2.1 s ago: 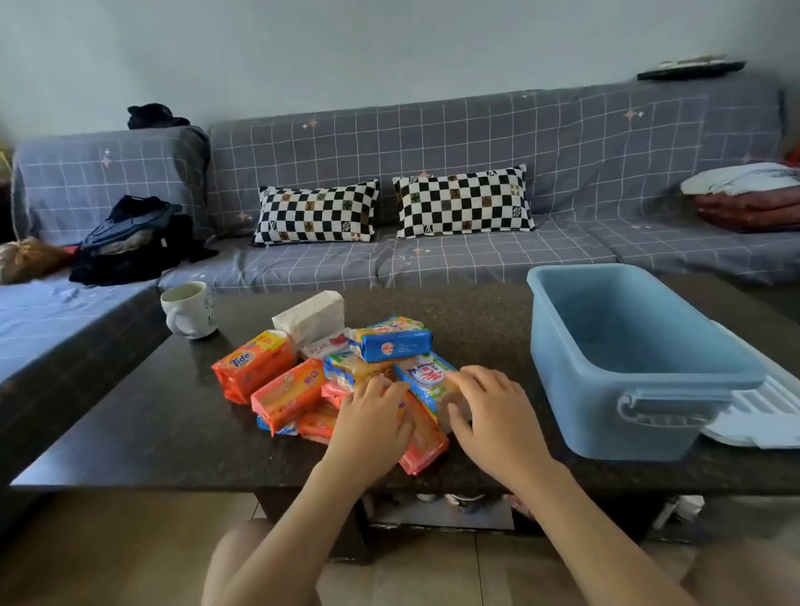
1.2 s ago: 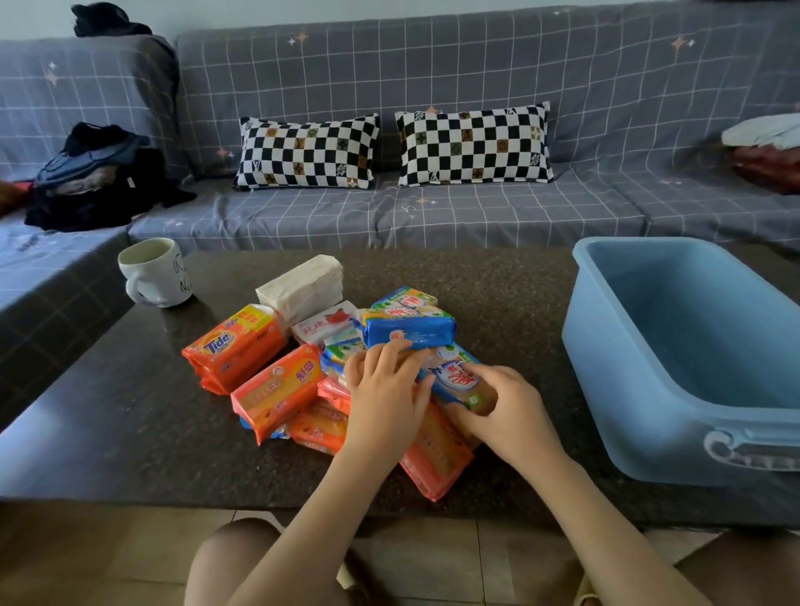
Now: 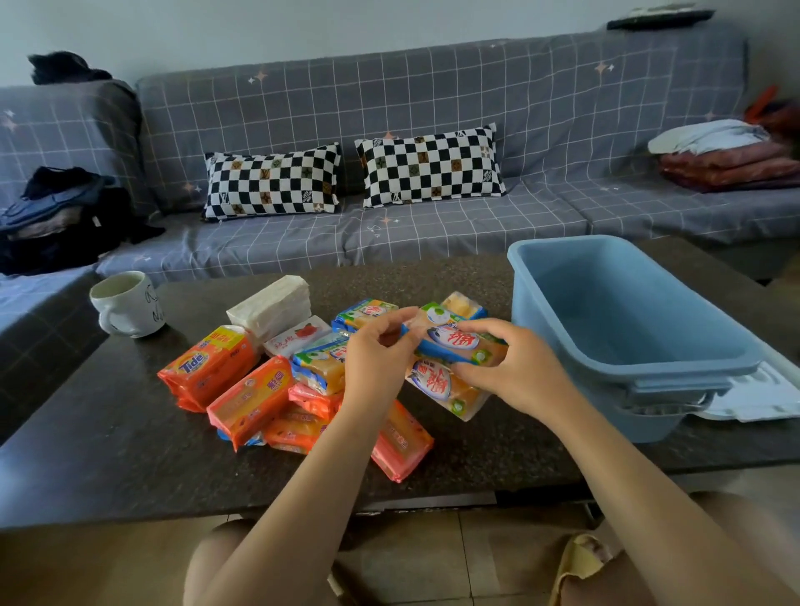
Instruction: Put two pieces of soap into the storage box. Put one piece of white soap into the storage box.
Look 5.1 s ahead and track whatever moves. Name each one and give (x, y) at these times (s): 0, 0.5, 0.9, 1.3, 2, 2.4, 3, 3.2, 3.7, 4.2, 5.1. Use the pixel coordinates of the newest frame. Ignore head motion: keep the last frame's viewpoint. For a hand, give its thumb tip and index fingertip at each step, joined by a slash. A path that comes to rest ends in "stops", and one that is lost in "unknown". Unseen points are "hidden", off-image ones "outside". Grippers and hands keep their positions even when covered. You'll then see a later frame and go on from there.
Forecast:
pair of yellow soap bars in blue-green wrappers: (452, 357) (512, 262) (590, 256) (578, 287) (561, 312) (548, 309) (557, 306) stops
white soap block: (270, 307) (270, 307) (270, 307) (270, 307) (270, 307) (270, 307) (270, 307) (270, 307) (270, 307) (280, 301) (336, 264)
left hand: (420, 322)/(416, 305) (479, 217)/(473, 200) (563, 217)/(558, 205) (542, 241)/(527, 221) (516, 249)/(497, 241) (517, 252)/(498, 242) (514, 244)/(503, 246) (484, 239)/(477, 233) (318, 284)/(326, 280) (279, 302)/(262, 292) (336, 245)/(325, 226)
right hand: (452, 365)/(455, 319) (511, 265)/(520, 219) (583, 255)/(597, 210) (571, 281)/(587, 261) (548, 311)/(574, 297) (553, 314)/(547, 309) (565, 264)/(569, 255) (553, 221)/(545, 208) (367, 284)/(361, 274) (311, 305)/(312, 298) (361, 240)/(386, 204)

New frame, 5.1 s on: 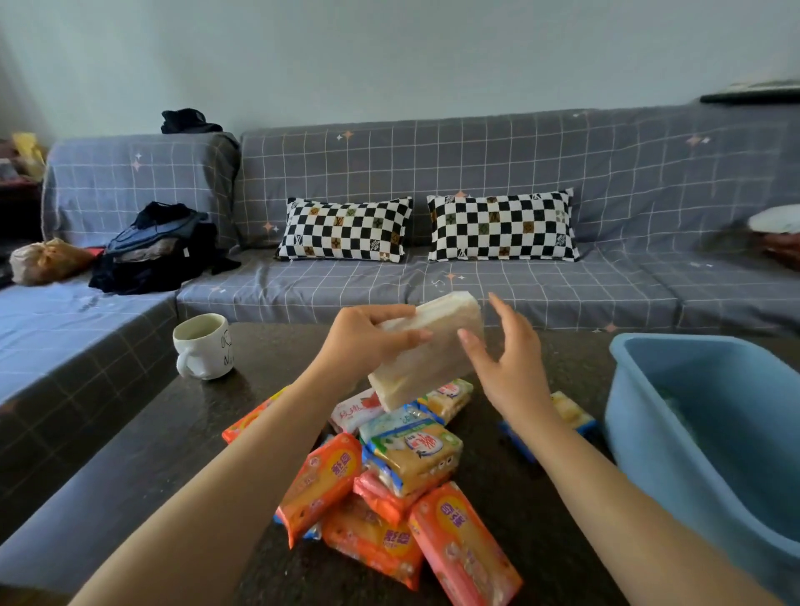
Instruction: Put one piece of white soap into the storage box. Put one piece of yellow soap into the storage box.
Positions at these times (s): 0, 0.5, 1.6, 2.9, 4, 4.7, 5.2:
white soap block: (426, 350) (620, 409) (752, 419) (743, 459) (731, 425) stops
yellow soap bar with blue wrapper edge: (565, 420) (565, 420) (565, 420) (565, 420) (552, 429) (472, 383) (450, 375)
left hand: (432, 333)/(419, 306) (624, 388)/(635, 344) (649, 368)/(608, 339) (645, 371)/(620, 349) (523, 401)/(516, 408) (458, 361)/(463, 361) (438, 359)/(439, 363)
right hand: (460, 329)/(488, 289) (641, 411)/(607, 347) (757, 385)/(766, 385) (696, 389)/(696, 372) (558, 435)/(572, 423) (475, 397)/(473, 392) (449, 380)/(460, 381)

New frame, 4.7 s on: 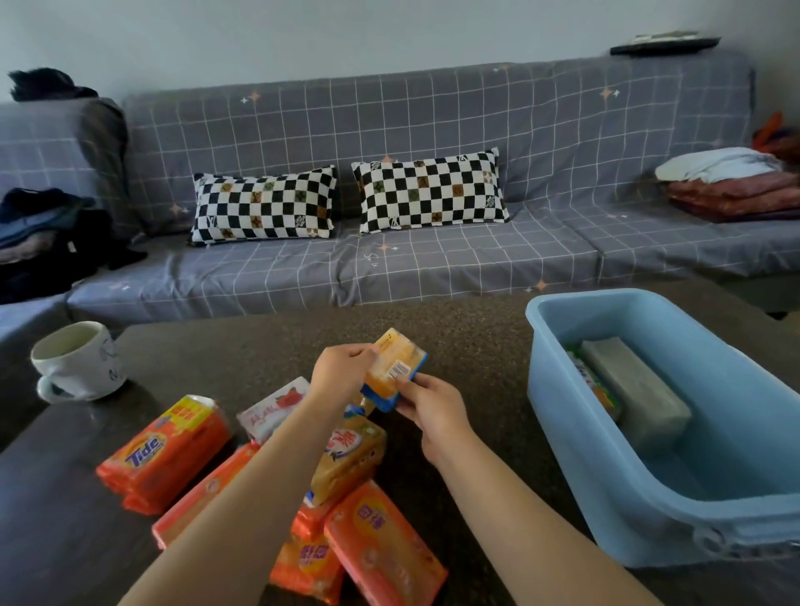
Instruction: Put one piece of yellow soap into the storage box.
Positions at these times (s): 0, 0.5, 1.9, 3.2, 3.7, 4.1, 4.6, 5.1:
yellow soap bar with blue wrapper edge: (391, 367) (370, 360) (745, 405) (730, 455) (717, 461) (697, 466) (720, 489) (733, 488)
yellow soap bar with blue-green wrapper: (359, 406) (359, 393) outside (752, 491) (704, 480) (687, 478) (686, 501) (715, 499)
left hand: (373, 345)/(381, 344) (355, 345)/(359, 348) (741, 391)/(706, 396) (716, 429)/(671, 429) (704, 438)/(663, 438) (696, 465)/(684, 478) (716, 465)/(699, 502) (713, 464)/(738, 487)
right hand: (394, 382)/(394, 376) (369, 366)/(383, 364) (766, 389)/(745, 396) (744, 430)/(723, 431) (741, 472)/(724, 445) (720, 468)/(690, 424) (716, 424)/(659, 353) (703, 417)/(668, 346)

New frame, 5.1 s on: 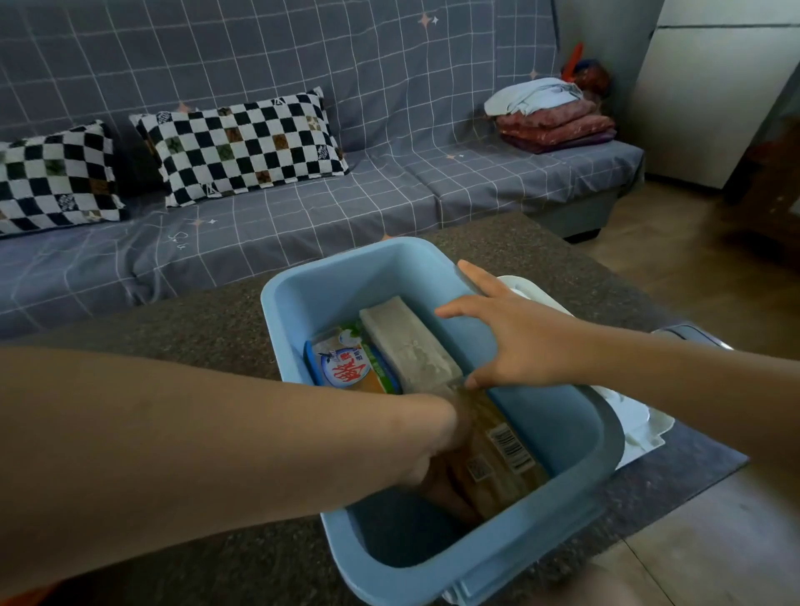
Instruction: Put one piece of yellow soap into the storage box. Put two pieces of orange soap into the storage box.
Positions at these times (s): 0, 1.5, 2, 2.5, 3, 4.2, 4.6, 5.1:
yellow soap bar with blue wrapper edge: (495, 456) (401, 452) stops
left hand: (478, 433)/(492, 460) outside outside outside outside outside outside outside
right hand: (460, 384)/(428, 303) outside outside outside outside outside outside/(134, 571) outside

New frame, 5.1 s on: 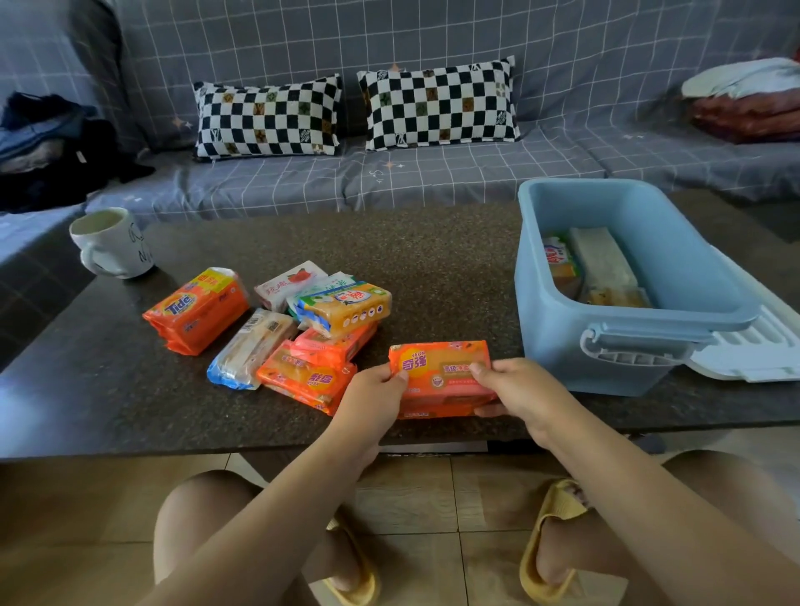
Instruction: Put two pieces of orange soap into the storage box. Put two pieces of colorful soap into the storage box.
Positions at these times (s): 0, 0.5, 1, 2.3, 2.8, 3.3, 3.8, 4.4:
orange soap bar: (441, 404) (459, 283) (602, 210) (612, 254) stops
orange soap bar: (439, 370) (461, 240) (609, 185) (619, 231) (630, 221) stops
left hand: (404, 363)/(405, 359) (413, 226)/(434, 239) (594, 144)/(579, 158) (613, 196)/(596, 215) (588, 181)/(614, 188) (366, 275)/(388, 273) (329, 288)/(321, 282) (323, 311)/(323, 309)
right hand: (467, 363)/(459, 376) (506, 236)/(500, 251) (661, 178)/(655, 192) (641, 231)/(651, 250) (635, 198)/(610, 211) (417, 280)/(411, 278) (364, 304)/(376, 307) (344, 315)/(357, 319)

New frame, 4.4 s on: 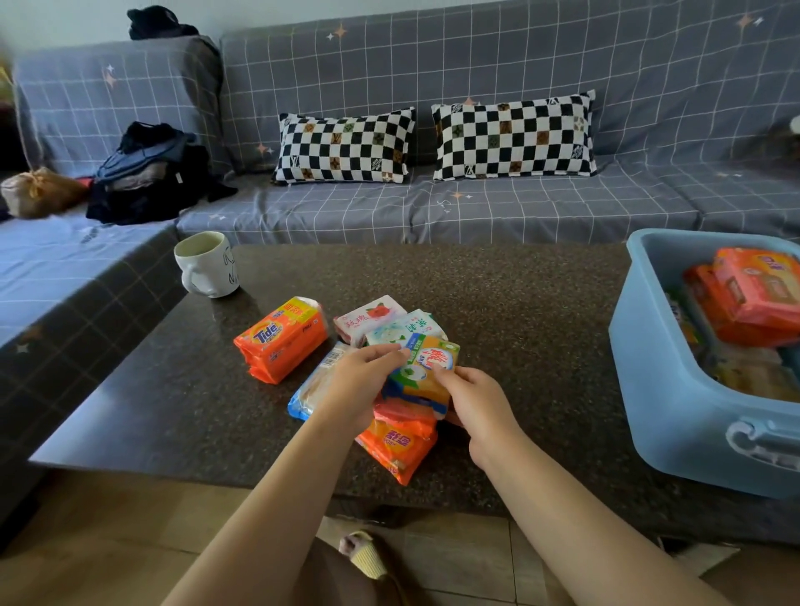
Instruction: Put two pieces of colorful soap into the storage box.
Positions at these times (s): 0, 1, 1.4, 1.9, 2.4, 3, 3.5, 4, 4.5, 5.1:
colorful soap bar stacked with an orange bar: (421, 372) (659, 268) (743, 250) (703, 272) (705, 293) (699, 283) (685, 280) (682, 280) (680, 280) (701, 283)
left hand: (411, 356)/(409, 353) (629, 255)/(644, 251) (724, 235)/(717, 239) (691, 260)/(671, 258) (709, 256)/(703, 263) (659, 275)/(650, 254) (662, 272)/(637, 245) (666, 272)/(640, 249) (661, 273)/(635, 252) (666, 271)/(661, 279)
right hand: (434, 364)/(443, 366) (668, 254)/(672, 252) (740, 232)/(738, 240) (731, 250)/(739, 251) (706, 269)/(705, 271) (709, 318)/(691, 259) (689, 316)/(689, 255) (683, 310)/(688, 251) (684, 303)/(683, 255) (792, 314)/(788, 292)

